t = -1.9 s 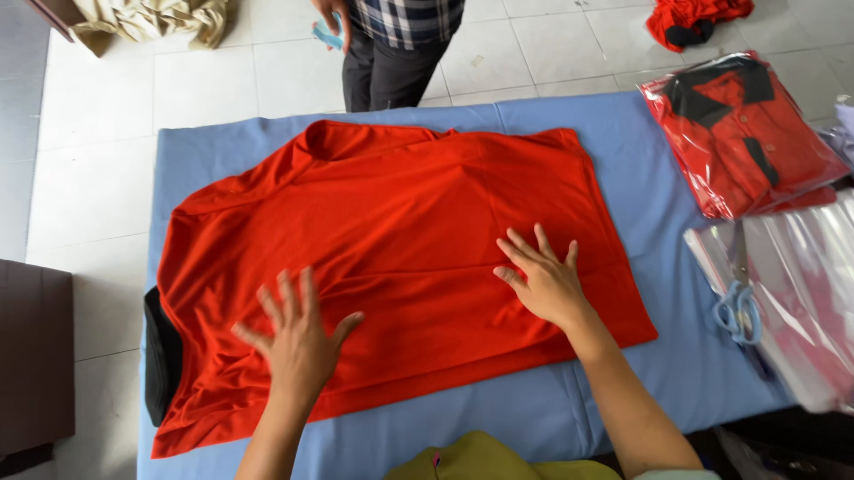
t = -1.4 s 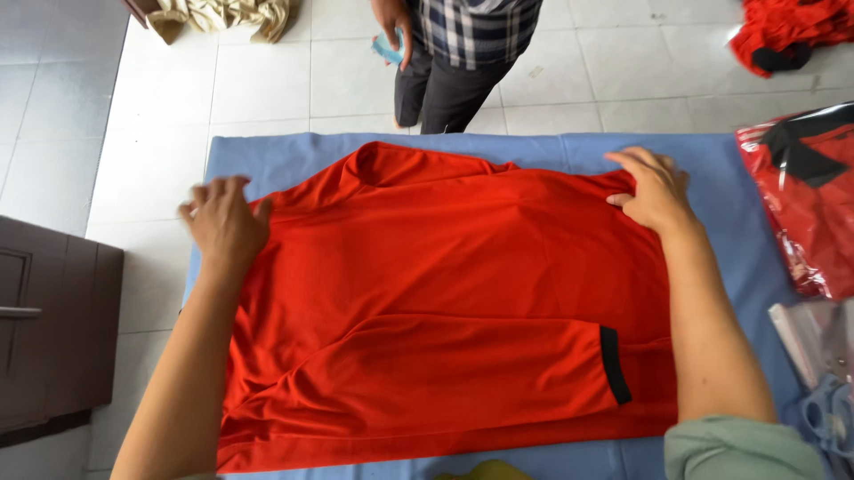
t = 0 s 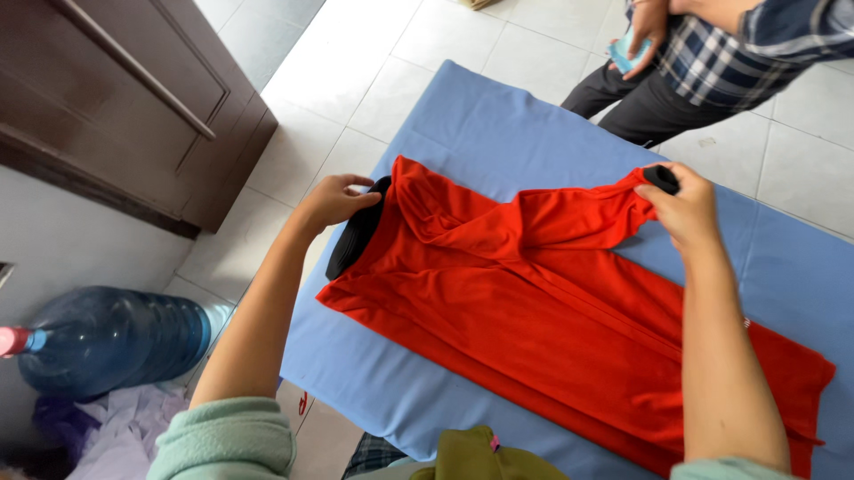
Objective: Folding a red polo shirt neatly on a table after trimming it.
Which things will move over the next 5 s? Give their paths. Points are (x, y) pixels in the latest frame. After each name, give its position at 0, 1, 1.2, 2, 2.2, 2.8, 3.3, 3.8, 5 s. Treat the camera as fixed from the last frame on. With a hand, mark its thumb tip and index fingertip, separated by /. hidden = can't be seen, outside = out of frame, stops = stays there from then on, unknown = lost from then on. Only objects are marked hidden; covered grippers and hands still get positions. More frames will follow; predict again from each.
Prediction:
red polo shirt with black collar: (560, 307) (548, 308) (539, 321) (561, 331) (554, 330) (548, 329) (552, 324) (544, 334) (538, 328)
left hand: (381, 201)/(376, 192) (450, 321)/(464, 285) (451, 320)/(452, 319) (415, 185)/(419, 164) (403, 179)/(418, 169) (375, 168)/(401, 175) (402, 193)/(421, 199) (405, 238)/(406, 238) (256, 328)/(231, 337)
right hand: (641, 200)/(647, 188) (734, 420)/(724, 381) (772, 424)/(771, 406) (817, 361)/(836, 356) (801, 348)/(807, 353) (805, 330)/(803, 342) (635, 343)/(648, 330) (584, 442)/(590, 433) outside

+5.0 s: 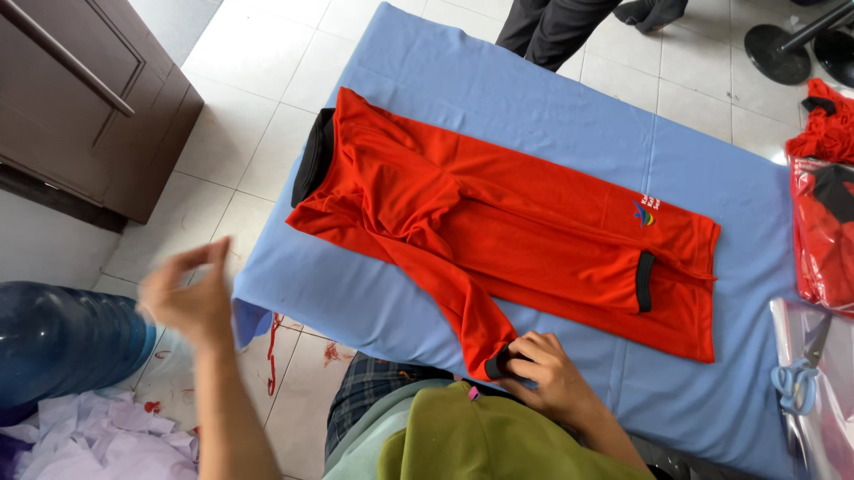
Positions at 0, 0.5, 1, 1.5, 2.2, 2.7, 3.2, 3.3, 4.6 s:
red polo shirt with black collar: (500, 227) (503, 238) (495, 227) (483, 227) (491, 232) stops
left hand: (236, 247)/(212, 257) (380, 160)/(387, 167) (365, 142)/(367, 157) (441, 429)/(438, 408) (407, 452)/(369, 479) (393, 235)/(388, 222) (186, 299)/(200, 278) (96, 325)/(112, 339) (341, 268)/(361, 267)
right hand: (497, 388)/(509, 385) outside (510, 478)/(516, 474) (462, 451)/(449, 451) outside outside (444, 479)/outside (443, 479)/(438, 479) outside

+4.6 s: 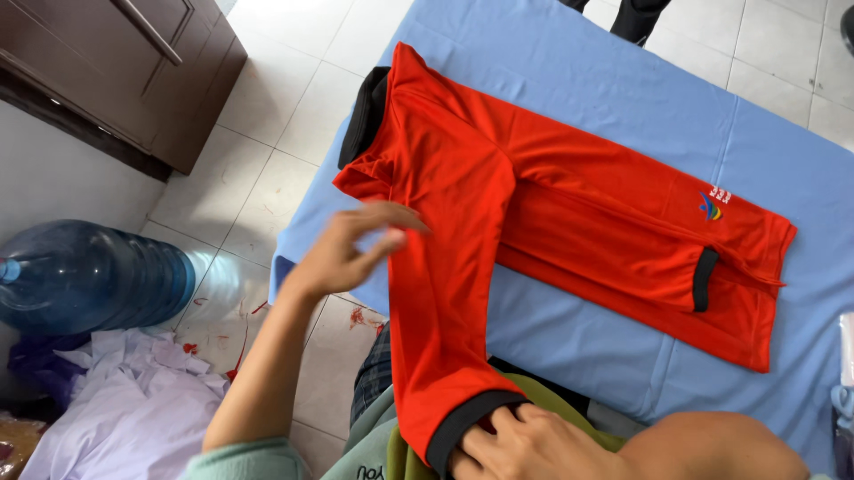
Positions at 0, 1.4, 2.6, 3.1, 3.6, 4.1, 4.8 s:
red polo shirt with black collar: (547, 213) (569, 187) (584, 174) (583, 188) (574, 196) (573, 197) (567, 190)
left hand: (391, 236)/(409, 237) (419, 180)/(414, 190) (457, 200)/(468, 203) (394, 194)/(395, 176) (364, 200)/(361, 199) (365, 198)/(349, 191) unknown
right hand: (484, 466)/(477, 466) (531, 72)/(514, 53) (468, 91)/(475, 80) (435, 57)/(419, 51) (417, 77)/(414, 67) (432, 76)/(437, 42) (752, 324)/(753, 321)

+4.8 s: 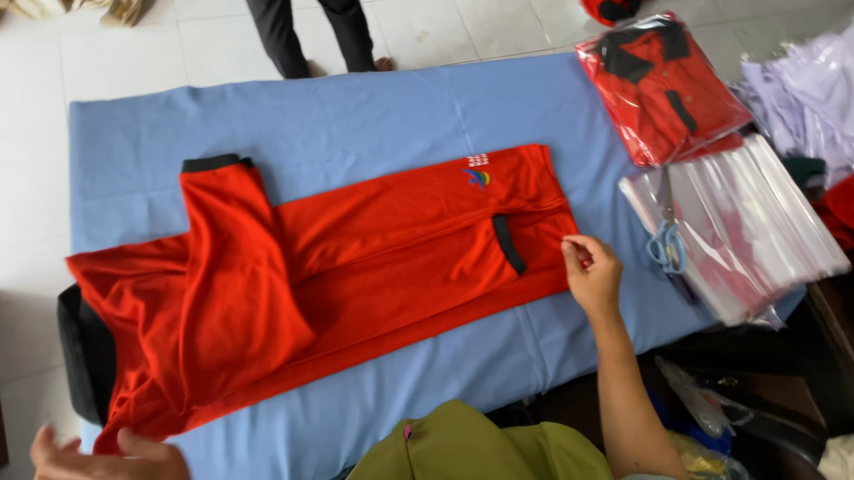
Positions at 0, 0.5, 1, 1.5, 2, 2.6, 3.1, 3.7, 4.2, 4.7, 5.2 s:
red polo shirt with black collar: (327, 287) (364, 271) (369, 271) (367, 271) (366, 265) (366, 265) (366, 265) (346, 272) (311, 279) (306, 279) (314, 282)
right hand: (564, 251)/(564, 247) (580, 256)/(591, 256) (593, 260)/(600, 260) (595, 272)/(601, 276) (570, 189)/(578, 187) (527, 161)/(547, 138) (521, 203)/(547, 182) (542, 194)/(561, 198) (412, 269)/(404, 237) (459, 272)/(462, 230) (451, 304)/(460, 299)

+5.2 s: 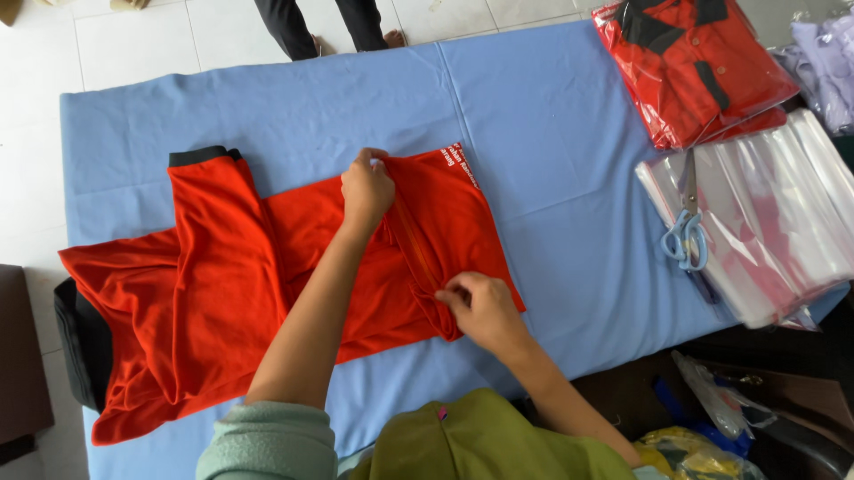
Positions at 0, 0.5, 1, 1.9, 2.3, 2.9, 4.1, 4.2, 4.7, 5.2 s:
red polo shirt with black collar: (294, 280) (291, 278) (294, 280) (290, 272) (289, 276) (269, 293) (207, 296) (199, 297) (219, 286) (396, 259)
left hand: (382, 172)/(385, 169) (381, 177)/(376, 163) (395, 173)/(394, 153) (371, 189)/(360, 167) (403, 192)/(399, 173) (382, 167)/(390, 184) (74, 255)/(80, 260) (66, 258)/(79, 267) outside (296, 214)/(266, 205)
right hand: (437, 302)/(448, 296) (444, 310)/(443, 312) (441, 333)/(427, 313) (410, 304)/(403, 254) (472, 293)/(495, 273) (367, 344)/(391, 346) (144, 411)/(83, 405) (142, 407)/(74, 399) (358, 219)/(331, 207) (487, 165)/(489, 157)

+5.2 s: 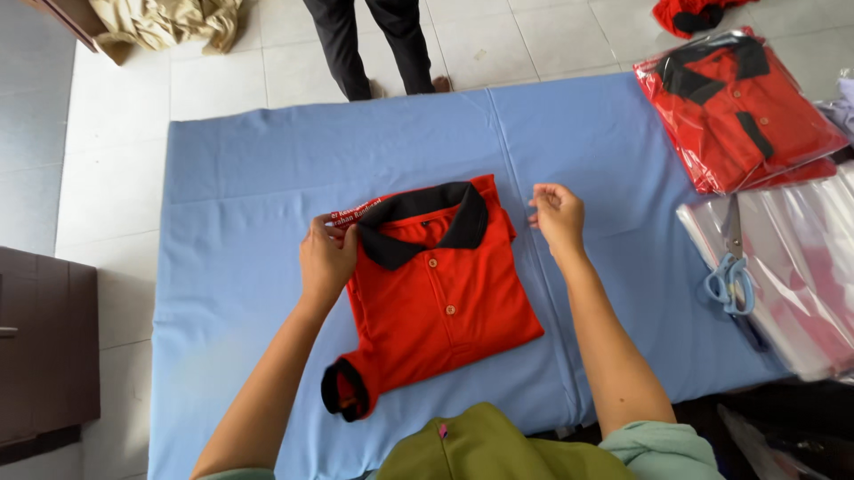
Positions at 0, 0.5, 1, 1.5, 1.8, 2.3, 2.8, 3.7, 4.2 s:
red polo shirt with black collar: (440, 287) (440, 288) (439, 287) (437, 288) (434, 295) (430, 297) (430, 297) (427, 298) (424, 292)
left hand: (357, 238)/(331, 228) (348, 266)/(342, 280) (360, 282)/(359, 289) (382, 322)/(356, 308) (376, 340)/(365, 333) (381, 276)/(362, 241) (339, 355)/(321, 347) (367, 429)/(322, 389) (343, 399)/(315, 398)
right hand: (532, 205)/(534, 198) (496, 220)/(506, 223) (507, 225)/(508, 235) (511, 257)/(528, 273) (517, 277)/(533, 301) (462, 250)/(486, 216) (378, 304)/(371, 254) (351, 370)/(353, 361) (331, 333)/(332, 326)

